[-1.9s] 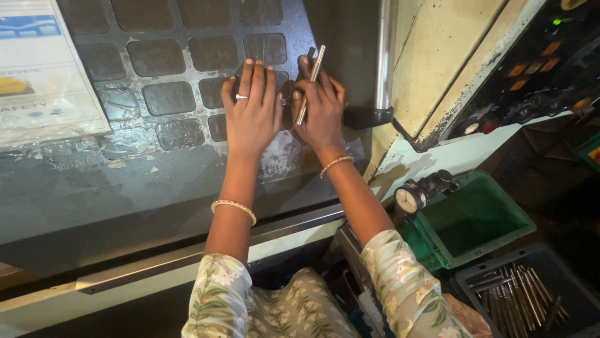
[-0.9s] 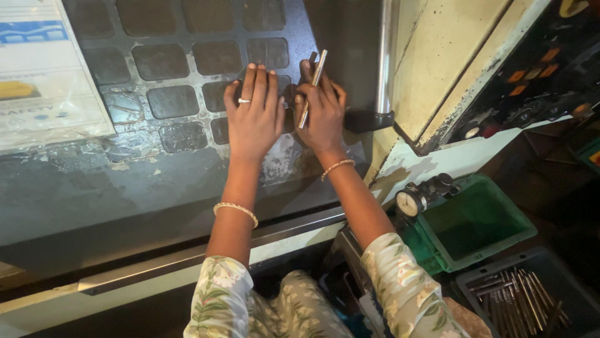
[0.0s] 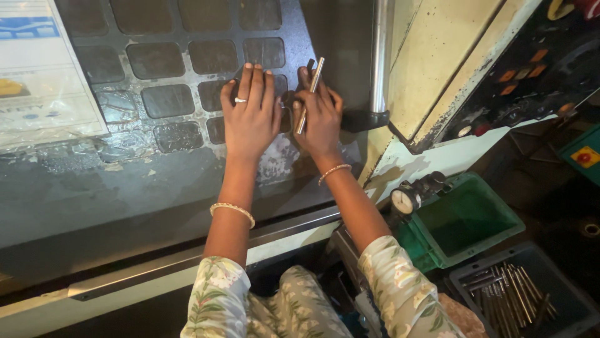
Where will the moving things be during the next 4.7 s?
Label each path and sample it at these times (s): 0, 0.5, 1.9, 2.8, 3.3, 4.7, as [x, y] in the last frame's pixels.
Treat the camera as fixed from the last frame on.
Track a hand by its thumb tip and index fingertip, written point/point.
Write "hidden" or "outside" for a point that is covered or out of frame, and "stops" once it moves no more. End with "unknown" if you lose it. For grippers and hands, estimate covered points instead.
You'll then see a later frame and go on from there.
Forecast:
left hand: [276, 99]/[266, 73] [277, 99]/[267, 73] [276, 99]/[266, 75] [276, 100]/[267, 74] [276, 100]/[266, 74] [288, 79]/[278, 78]

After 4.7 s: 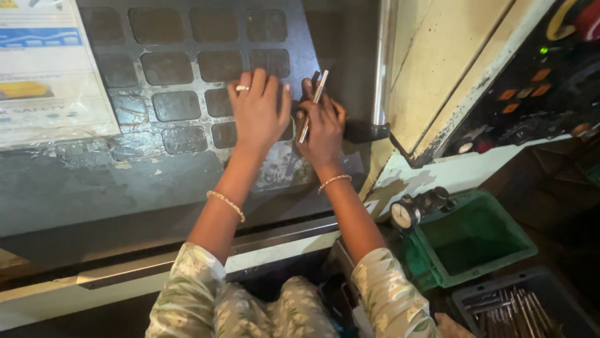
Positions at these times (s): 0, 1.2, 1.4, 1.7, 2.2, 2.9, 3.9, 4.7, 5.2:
gray sliding machine door: [198, 127] [203, 125] [199, 127] [199, 127] [197, 125] [171, 120] outside outside outside
shiny steel rod: [313, 106] [319, 107] [316, 109] [316, 110] [314, 111] [287, 144] [268, 208] [204, 117] [213, 99]
left hand: [288, 86]/[278, 85] [412, 49]/[401, 64] [407, 52]/[400, 64] [409, 55]/[400, 67] [405, 53]/[394, 65] [375, 49]/[359, 66] [104, 53]/[84, 54] [76, 59]/[44, 67] [78, 58]/[43, 67]
right hand: [301, 111]/[303, 108] [304, 111]/[307, 106] [304, 111]/[307, 104] [301, 112]/[305, 104] [302, 119]/[304, 109] [281, 159]/[280, 148] [262, 214]/[251, 202] [197, 115]/[194, 111] [213, 91]/[209, 96]

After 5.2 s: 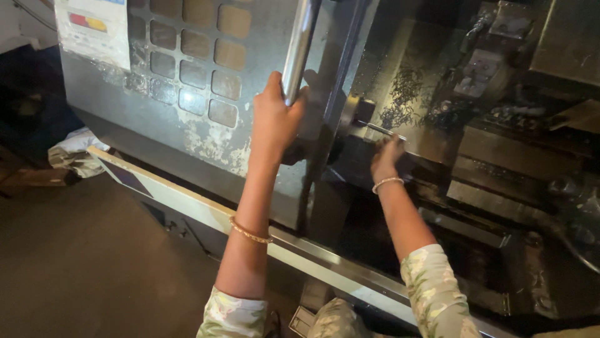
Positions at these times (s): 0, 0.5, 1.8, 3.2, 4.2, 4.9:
gray sliding machine door: [174, 83] [177, 83] [180, 88] [186, 82] [179, 83] [192, 92]
shiny steel rod: [392, 139] [392, 138] [368, 126] [379, 130] [365, 128] [365, 128]
shiny steel rod: [377, 129] [381, 130] [385, 138] [379, 159] [386, 142] [431, 264]
left hand: [304, 90]/[285, 91] [309, 90]/[288, 91] [305, 89]/[292, 89] [312, 92]/[288, 97] [307, 104]/[295, 106] [293, 102]/[284, 111]
right hand: [396, 132]/[390, 135] [402, 127]/[400, 126] [371, 142]/[382, 130] [365, 159]/[394, 135] [379, 132]/[377, 136] [421, 268]/[415, 251]

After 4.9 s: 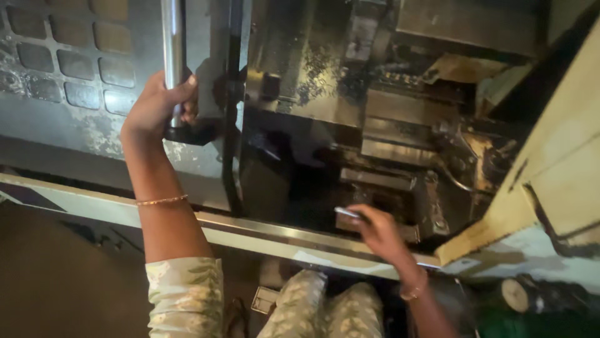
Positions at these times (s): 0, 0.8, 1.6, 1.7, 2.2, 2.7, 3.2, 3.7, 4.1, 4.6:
gray sliding machine door: [56, 81] [215, 123] [279, 147] [278, 144] [277, 147] [275, 145] stops
shiny steel rod: [355, 216] [582, 299] outside outside outside [451, 331] [440, 315] [434, 316] [436, 316] [440, 312]
left hand: [195, 80]/[187, 91] [403, 126]/[392, 118] [512, 151]/[489, 146] [512, 151]/[488, 145] [512, 153]/[493, 147] [510, 158]/[495, 142] [505, 156]/[489, 140] stops
right hand: [355, 221]/[348, 207] [574, 297]/[578, 280] outside outside outside [440, 328]/[446, 327] [431, 315]/[437, 309] [423, 318]/[429, 316] [420, 322]/[428, 312] [423, 319]/[432, 309]

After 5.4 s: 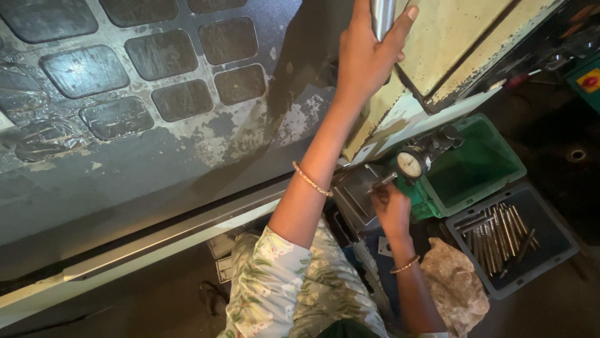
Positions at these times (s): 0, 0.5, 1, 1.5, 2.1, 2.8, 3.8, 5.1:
shiny steel rod: [382, 183] [382, 183] [389, 188] [413, 227] [397, 244] [352, 209] [320, 228] [318, 243]
flat notched metal snap gauge: [385, 247] [385, 247] [385, 247] [385, 247] [386, 249] [338, 223] [310, 224] [318, 238]
left hand: [413, 12]/outside [415, 12]/outside [413, 17]/outside [406, 24]/[385, 17] [366, 114]/[356, 100] [330, 221]/[329, 226] [297, 212]/[307, 225] [310, 218]/[314, 234]
right hand: [373, 194]/[376, 186] [373, 196]/[376, 186] [382, 191]/[385, 185] [406, 229]/[405, 231] [386, 257]/[395, 247] [338, 228]/[344, 220] [323, 235]/[326, 223] [325, 249]/[330, 245]

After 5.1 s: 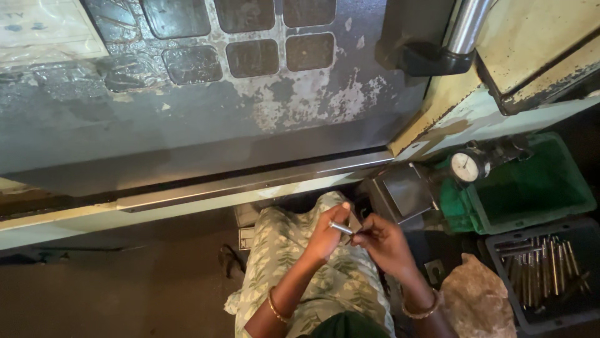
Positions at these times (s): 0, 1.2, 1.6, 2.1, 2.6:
shiny steel rod: [349, 231] [545, 222] [488, 184] hidden hidden
flat notched metal snap gauge: [351, 225] [405, 254] [412, 270] [429, 253] [433, 248]
left hand: [345, 204]/[346, 222] [400, 239]/[397, 242] [410, 267]/[406, 264] [417, 269]/[424, 254] [383, 291]/[390, 287]
right hand: [354, 238]/[360, 235] [531, 217]/[526, 217] [481, 187]/[487, 183] [488, 192]/[492, 186] [559, 256]/outside

